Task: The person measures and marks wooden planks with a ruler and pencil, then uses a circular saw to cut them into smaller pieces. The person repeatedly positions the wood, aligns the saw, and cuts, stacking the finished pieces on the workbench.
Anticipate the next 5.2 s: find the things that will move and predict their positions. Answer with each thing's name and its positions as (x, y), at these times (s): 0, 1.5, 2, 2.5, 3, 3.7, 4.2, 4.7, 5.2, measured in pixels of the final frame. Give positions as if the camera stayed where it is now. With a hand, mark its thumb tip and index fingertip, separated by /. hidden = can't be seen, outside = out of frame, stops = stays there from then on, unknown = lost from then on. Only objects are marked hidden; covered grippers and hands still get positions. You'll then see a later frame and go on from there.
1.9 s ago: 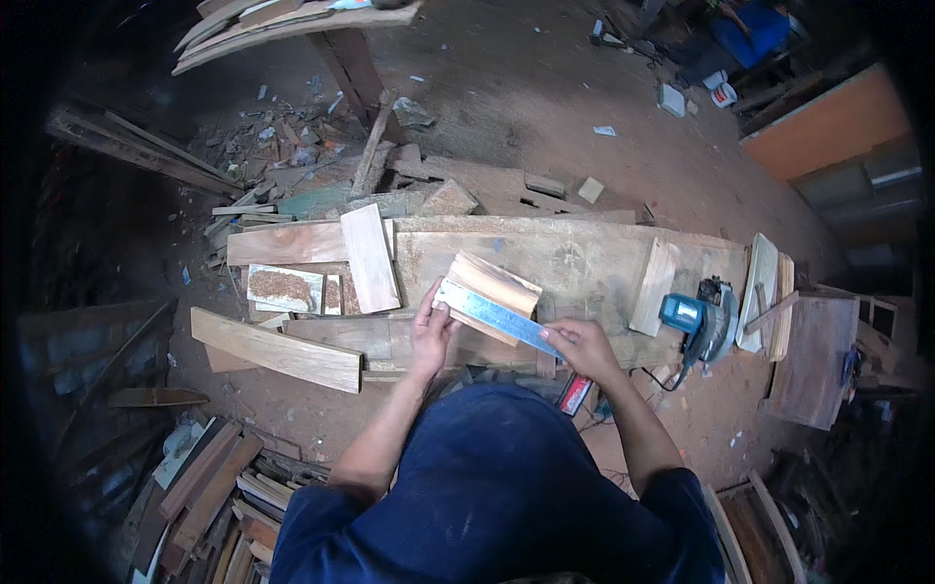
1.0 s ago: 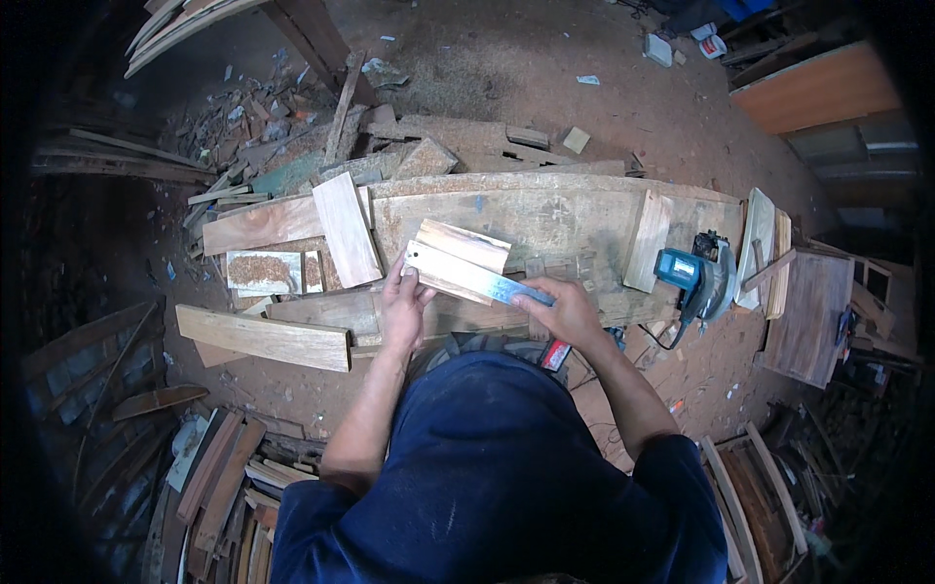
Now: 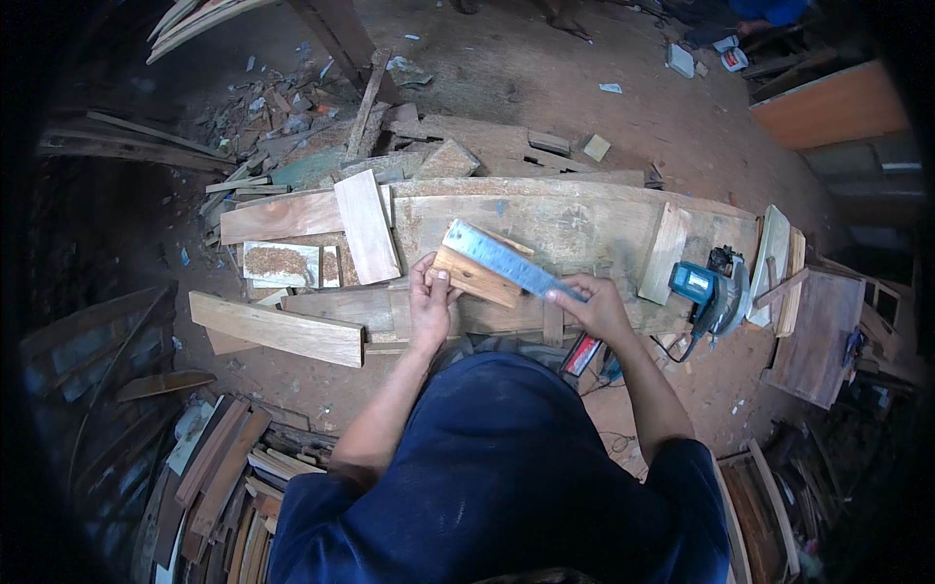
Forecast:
steel try square with red-labelled handle: (529, 274) (508, 288) (609, 252) (618, 260) stops
brown knotted wood block: (482, 269) (474, 256) (396, 264) (474, 284) (546, 285) (542, 296) (552, 318) (598, 269) (603, 298)
pale cream wood block: (596, 147) (596, 147) (596, 147) (596, 147) (596, 147) (596, 147) (747, 234) (669, 229) (598, 278)
left hand: (443, 271)/(435, 256) (427, 268)/(420, 258) (364, 283)/(356, 278) (427, 269)/(430, 261) (440, 271)/(450, 273) (526, 284)/(526, 269) (546, 304)/(551, 286) (567, 249)/(602, 226) (604, 275)/(621, 260)
right hand: (551, 296)/(555, 288) (530, 301)/(536, 292) (620, 273)/(629, 265) (484, 290)/(485, 271) (555, 294)/(564, 278) (740, 239)/(744, 234) (715, 247)/(741, 241) (713, 249)/(711, 221) (633, 359)/(664, 250)

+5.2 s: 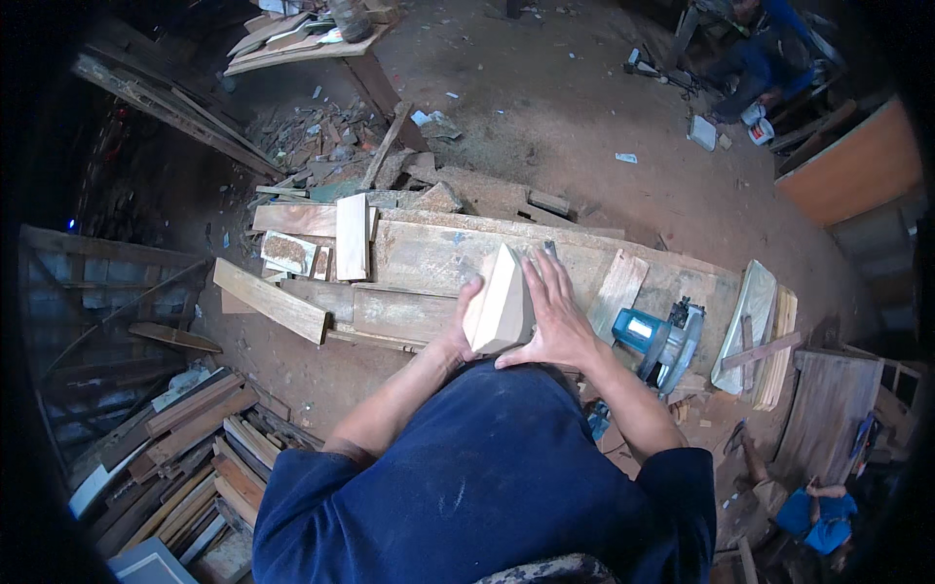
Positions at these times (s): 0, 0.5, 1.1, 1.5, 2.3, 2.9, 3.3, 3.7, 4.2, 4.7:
brown knotted wood block: (484, 302) (498, 311) (510, 322) (501, 314) (445, 305) (396, 290) (398, 317) (383, 282) (387, 253) (387, 253)
pale cream wood block: (510, 299) (517, 314) (531, 320) (532, 329) (468, 335) (413, 321) (381, 300) (408, 284) (423, 296) (452, 317)
left hand: (475, 275)/(516, 276) (507, 314)/(523, 309) (520, 342)/(511, 280) (513, 372)/(459, 273) (402, 311)/(375, 276) (339, 311)/(351, 289) (371, 312)/(372, 307) (355, 273)/(361, 275) (393, 269)/(409, 267) (381, 329)/(410, 318)
right hand: (500, 362)/(531, 257) (504, 380)/(528, 269) (514, 382)/(537, 271) (509, 414)/(525, 277) (461, 315)/(457, 292) (400, 300)/(401, 281) (386, 312)/(399, 286) (452, 299)/(464, 291) (472, 311)/(477, 302) (462, 343)/(475, 301)

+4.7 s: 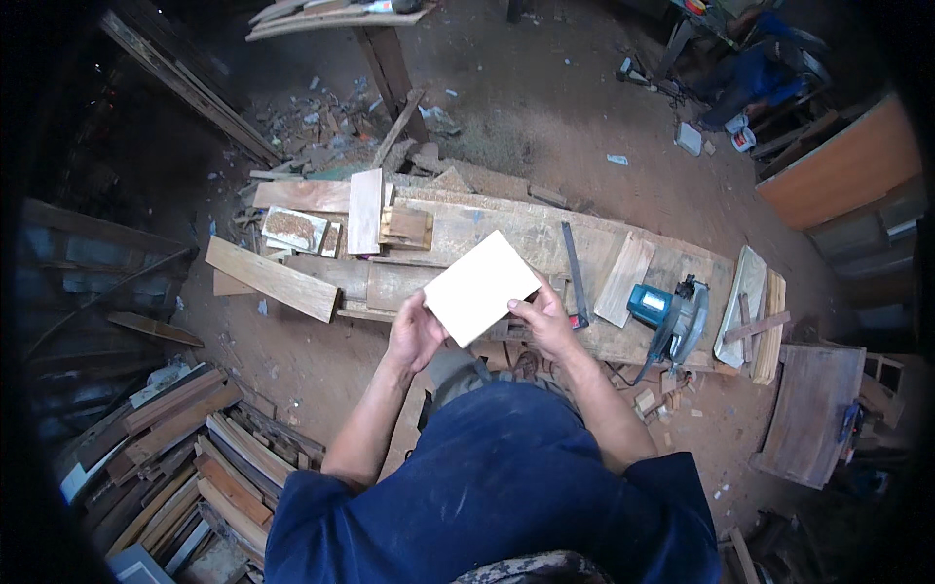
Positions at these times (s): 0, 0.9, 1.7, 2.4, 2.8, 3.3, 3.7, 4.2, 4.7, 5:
pale cream wood block: (481, 288) (534, 332) (436, 318) (489, 296) (524, 295) stops
left hand: (424, 288)/(451, 279) (499, 349)/(514, 326) (412, 315)/(415, 313) (458, 292)/(458, 292) (492, 293)/(491, 296) (493, 285)/(493, 288) stops
right hand: (509, 302)/(518, 263) (565, 314)/(554, 285) (521, 366)/(521, 355) (532, 297)/(539, 293) (532, 292)/(538, 289) (537, 292)/(544, 287) (527, 322)/(528, 267) stops

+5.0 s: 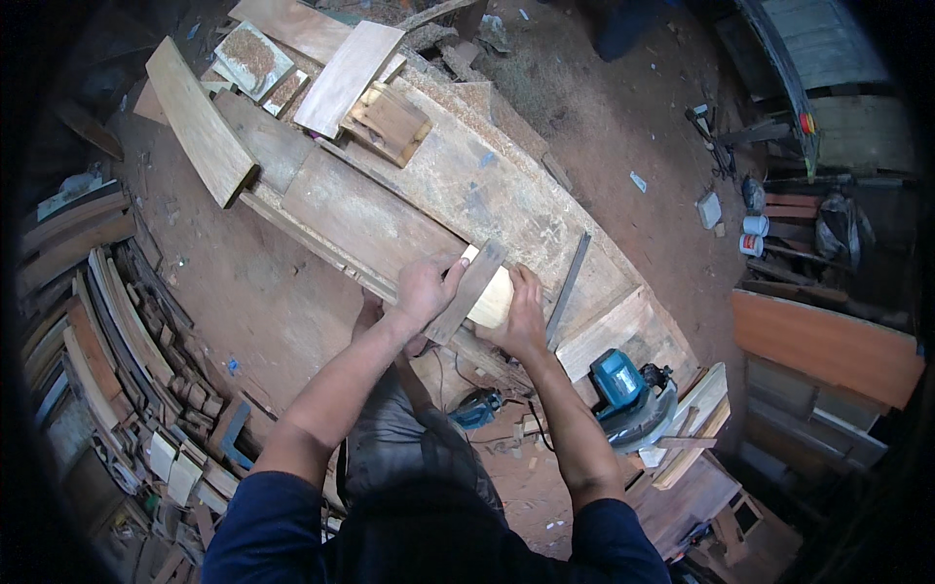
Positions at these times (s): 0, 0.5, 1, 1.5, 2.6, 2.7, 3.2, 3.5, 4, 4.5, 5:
steel try square with red-labelled handle: (565, 296) (565, 301) (576, 295) (532, 177) stops
short pinkish wooden plank: (605, 333) (605, 333) (605, 333) (605, 333) (603, 316) (574, 335) (562, 339) (564, 330) (562, 336) (577, 340) (581, 319)
left hand: (463, 264)/(461, 260) (462, 255)/(460, 252) (508, 287)/(458, 249) stops
right hand: (476, 325)/(513, 268) (539, 325)/(569, 316) (548, 325)/(562, 316) (541, 235)/(562, 228) (618, 334)/(640, 321) (587, 345)/(610, 333) (574, 341)/(590, 330) (579, 340)/(598, 328) (586, 343)/(603, 332) (591, 342)/(604, 333) (595, 320)/(613, 309)

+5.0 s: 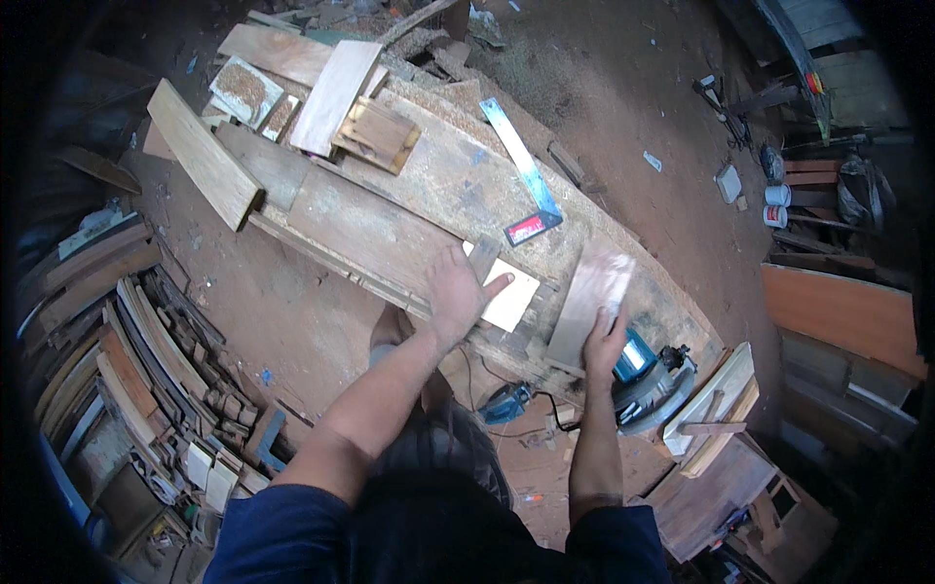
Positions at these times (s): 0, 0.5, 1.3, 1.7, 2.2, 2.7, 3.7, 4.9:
pale cream wood block: (504, 291) (501, 294) (491, 288) (495, 285) (498, 279) (502, 272) (507, 267) (454, 255)
short pinkish wooden plank: (590, 307) (490, 180) stops
teal circular saw: (650, 378) (650, 378) (648, 377) (590, 427) (502, 401) (489, 380) (499, 365) (514, 339)
left hand: (509, 280)/(464, 252) (505, 280)/(457, 251) (476, 250)/(454, 247) (479, 253)/(449, 249) (480, 250)/(456, 240) (480, 251)/(459, 244) (476, 255)/(459, 245) (472, 255)/(452, 251)
right hand: (604, 307)/(623, 294) (507, 176)/(523, 157) (635, 378)/(649, 377) (592, 463)/(603, 453) (502, 446)/(514, 434) (490, 427)/(497, 417) (493, 418)/(502, 405) (511, 394)/(518, 372)

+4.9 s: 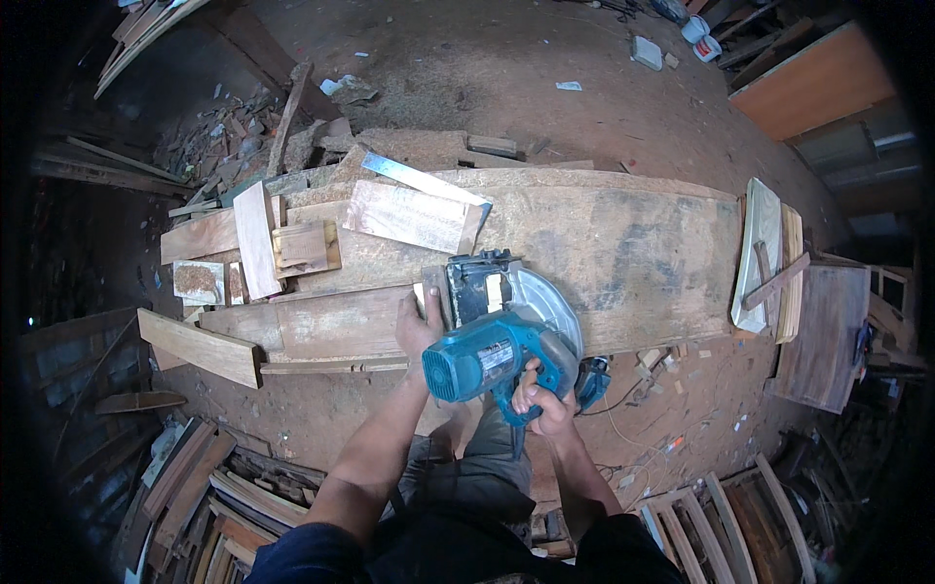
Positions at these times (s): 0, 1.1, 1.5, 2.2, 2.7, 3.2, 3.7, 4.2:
pale cream wood block: (421, 299) (419, 298) (433, 303) (452, 309) (460, 311) (467, 312) (467, 310) (393, 324)
teal circular saw: (504, 339) (499, 316) (494, 293) (599, 284) (619, 258) stops
left hand: (432, 290)/(420, 297) (433, 293)/(420, 296) (430, 302)/(423, 294) (404, 304)/(415, 313) (412, 304)/(415, 307) (428, 303)/(428, 309) (438, 299)/(436, 307) (355, 314)/(359, 312)
right hand: (532, 388)/(529, 364) (528, 365)/(526, 340) (519, 339)/(517, 314) (606, 317)/(606, 297) (538, 334)/(543, 301) (464, 340)/(500, 281) (453, 369)/(467, 294) (444, 351)/(481, 300)

